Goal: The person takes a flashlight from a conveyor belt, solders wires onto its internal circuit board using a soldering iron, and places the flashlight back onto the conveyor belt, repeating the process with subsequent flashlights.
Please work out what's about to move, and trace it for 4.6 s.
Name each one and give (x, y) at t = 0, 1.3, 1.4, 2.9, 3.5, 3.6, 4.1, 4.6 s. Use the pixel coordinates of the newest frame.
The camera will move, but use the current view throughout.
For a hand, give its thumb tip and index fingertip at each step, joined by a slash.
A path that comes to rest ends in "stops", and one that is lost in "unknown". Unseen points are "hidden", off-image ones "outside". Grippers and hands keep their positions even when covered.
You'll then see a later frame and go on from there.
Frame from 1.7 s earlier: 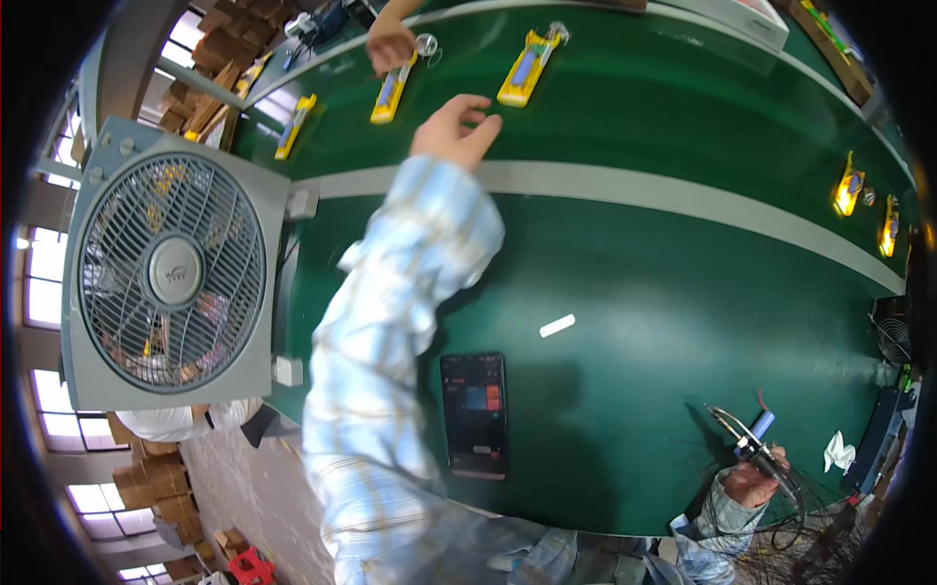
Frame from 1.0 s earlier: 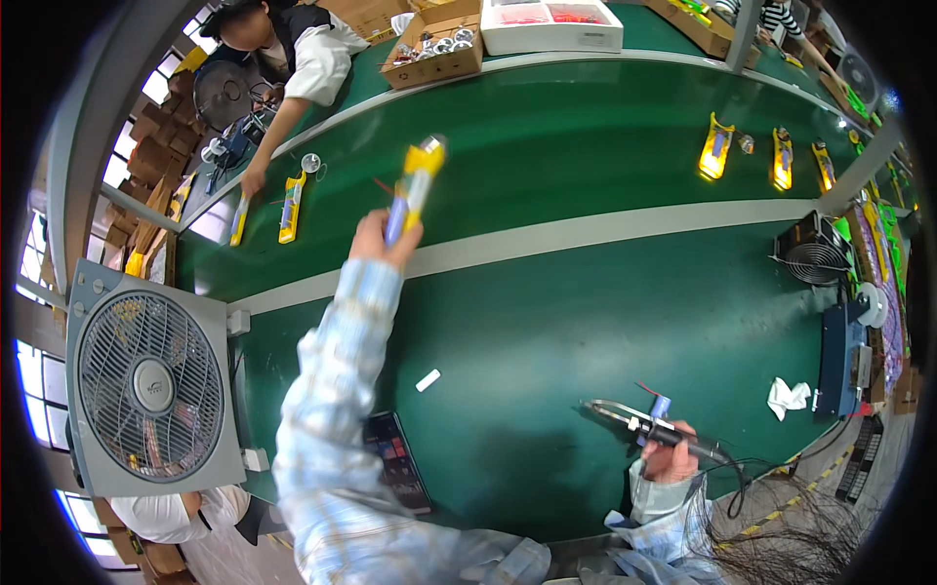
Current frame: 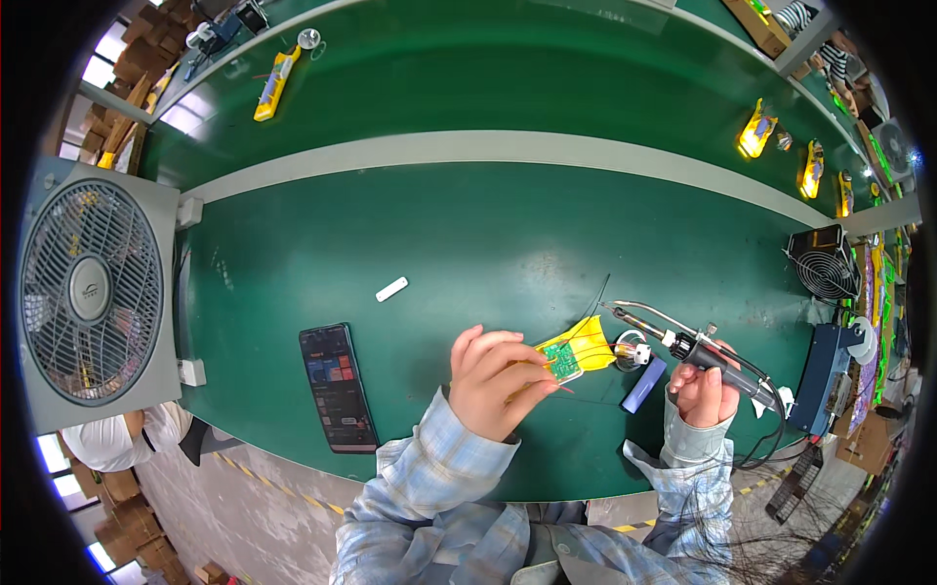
soldering iron with solder feeder: (706, 357) (674, 383) (674, 382) (670, 382) (665, 380) (664, 378) (677, 385) (684, 382)
yellow flashlight with exposed board: (548, 366) (546, 345) (547, 344) (550, 349) stops
right hand: (714, 370)/(710, 343) (667, 392)/(679, 373) (665, 392)/(677, 372) (670, 393)/(681, 373) (666, 390)/(680, 371) (663, 385)/(679, 368) (680, 397)/(690, 375) (683, 392)/(693, 372)

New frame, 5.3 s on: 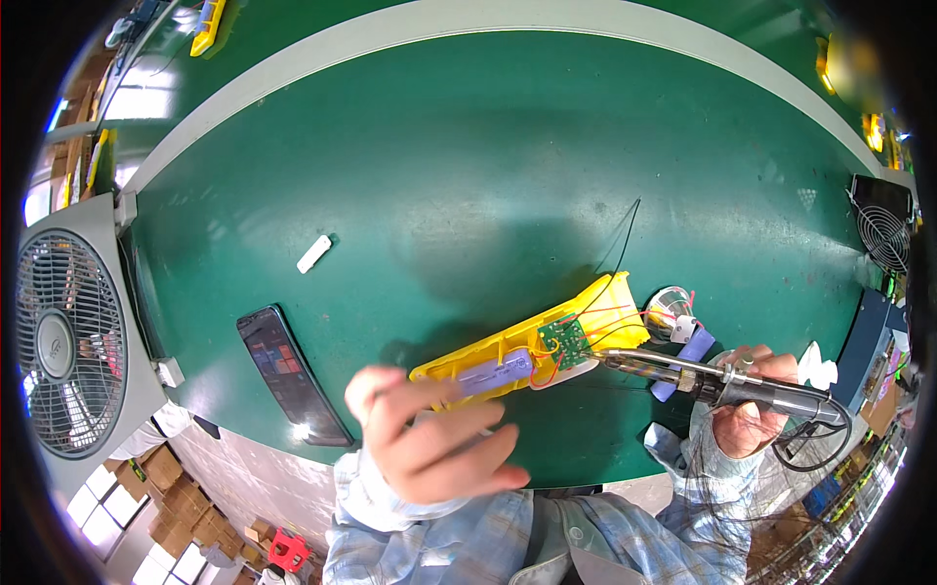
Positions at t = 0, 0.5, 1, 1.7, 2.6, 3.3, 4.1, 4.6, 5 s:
soldering iron with solder feeder: (739, 389) (752, 382) (736, 384) (727, 384) (725, 388) (748, 381) (798, 366) (828, 324) (823, 325)
yellow flashlight with exposed board: (533, 345) (534, 349) (540, 341) hidden (539, 340) (541, 342) (541, 355) outside outside
left hand: (529, 479)/(494, 440) (505, 444)/(488, 434) (533, 382)/(534, 373) unknown
right hand: (733, 416)/(749, 370) (754, 406)/(768, 367) (739, 407)/(751, 363) (732, 405)/(740, 366) (719, 404)/(745, 365) (762, 399)/(766, 358) (812, 377)/(811, 342) (839, 334)/(836, 313) (836, 334)/(836, 312)

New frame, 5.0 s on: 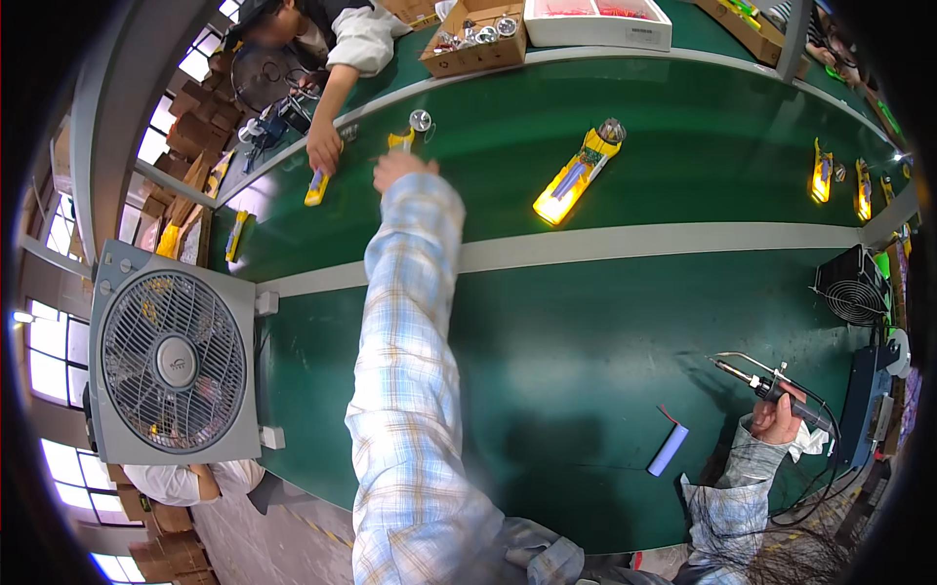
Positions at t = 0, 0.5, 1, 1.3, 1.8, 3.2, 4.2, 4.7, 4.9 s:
soldering iron with solder feeder: (776, 395) (757, 400) (750, 416) (735, 421) (717, 429) (702, 433) stops
yellow flashlight with exposed board: (400, 151) (414, 182) (588, 429) (596, 426) (602, 434) hidden (601, 429) stops
left hand: (430, 164)/(398, 161) (419, 220)/(394, 207) (554, 468)/(557, 431) (573, 425)/(577, 411) (593, 444)/(594, 436) unknown
right hand: (787, 396)/(787, 382) (767, 398)/(765, 387) (757, 419)/(758, 402) (740, 425)/(741, 407) (720, 436)/(724, 423) (699, 442)/(717, 426) stops

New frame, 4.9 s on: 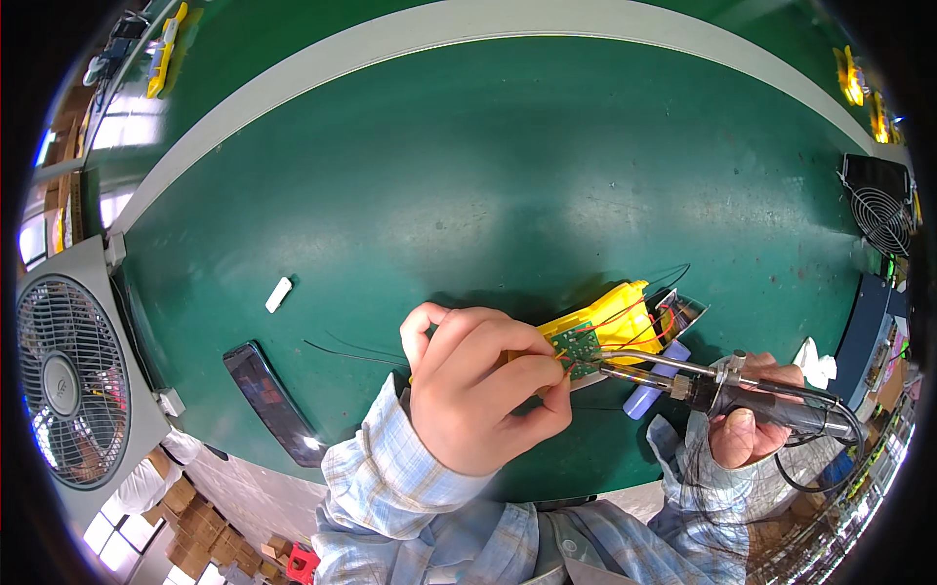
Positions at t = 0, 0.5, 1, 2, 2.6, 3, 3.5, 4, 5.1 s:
soldering iron with solder feeder: (732, 398) (736, 405) (748, 401) (763, 392) (751, 393) (747, 393) (745, 389) (745, 393) (750, 406)
right hand: (736, 417)/(751, 385) (739, 430)/(761, 386) (757, 421)/(767, 379) (784, 406)/(778, 363) (763, 405)/(763, 369) (755, 405)/(769, 366) (750, 404)/(762, 364) (745, 416)/(765, 371) (756, 425)/(766, 383)

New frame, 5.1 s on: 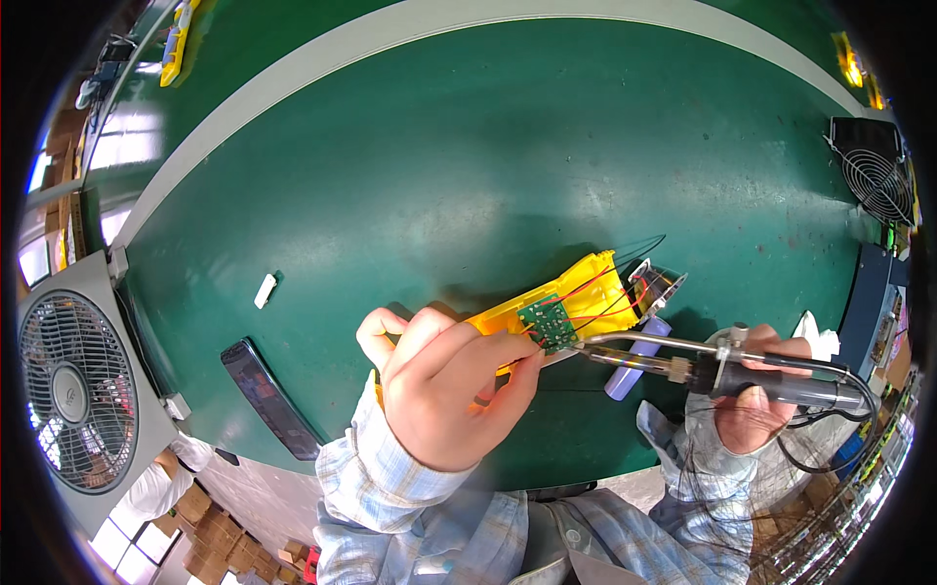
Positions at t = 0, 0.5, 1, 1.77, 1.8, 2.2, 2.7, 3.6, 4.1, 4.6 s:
soldering iron with solder feeder: (735, 380) (735, 372) (728, 380) (788, 356) (793, 353) (835, 321) (808, 298) (792, 305) (788, 336) (746, 337)
yellow flashlight with exposed board: (524, 323) hidden hidden (521, 327) (523, 329) (484, 24) outside stops
yellow flashlight with exposed board: (177, 41) (177, 41) (177, 41) (177, 41) (177, 41) (177, 41) (177, 41) (407, 282) (470, 342) (478, 329)
right hand: (741, 401)/(754, 355) (742, 391)/(747, 346) (723, 403)/(742, 354) (807, 366)/(795, 324) (808, 364)/(796, 324) (845, 327)/(837, 296) (822, 304)/(814, 280) (805, 306)/(799, 285) (805, 344)/(797, 308) (765, 350)/(751, 313)

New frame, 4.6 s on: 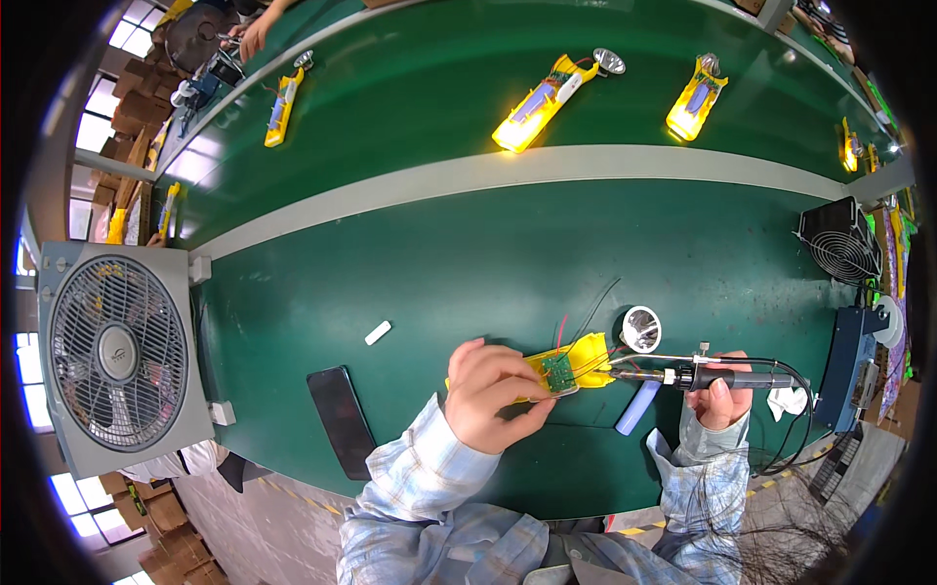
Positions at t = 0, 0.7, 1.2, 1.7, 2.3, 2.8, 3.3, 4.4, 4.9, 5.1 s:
soldering iron with solder feeder: (709, 379) (676, 390) (673, 393) (671, 390) (671, 390) (672, 384) (674, 399) (689, 386) (688, 389) (697, 395)
right hand: (720, 383)/(713, 365) (674, 400)/(688, 379) (672, 402)/(688, 381) (671, 397)/(684, 379) (667, 396)/(688, 376) (673, 385)/(687, 368) (675, 406)/(691, 386) (698, 384)/(701, 368) (698, 390)/(700, 373) (703, 396)/(710, 380)

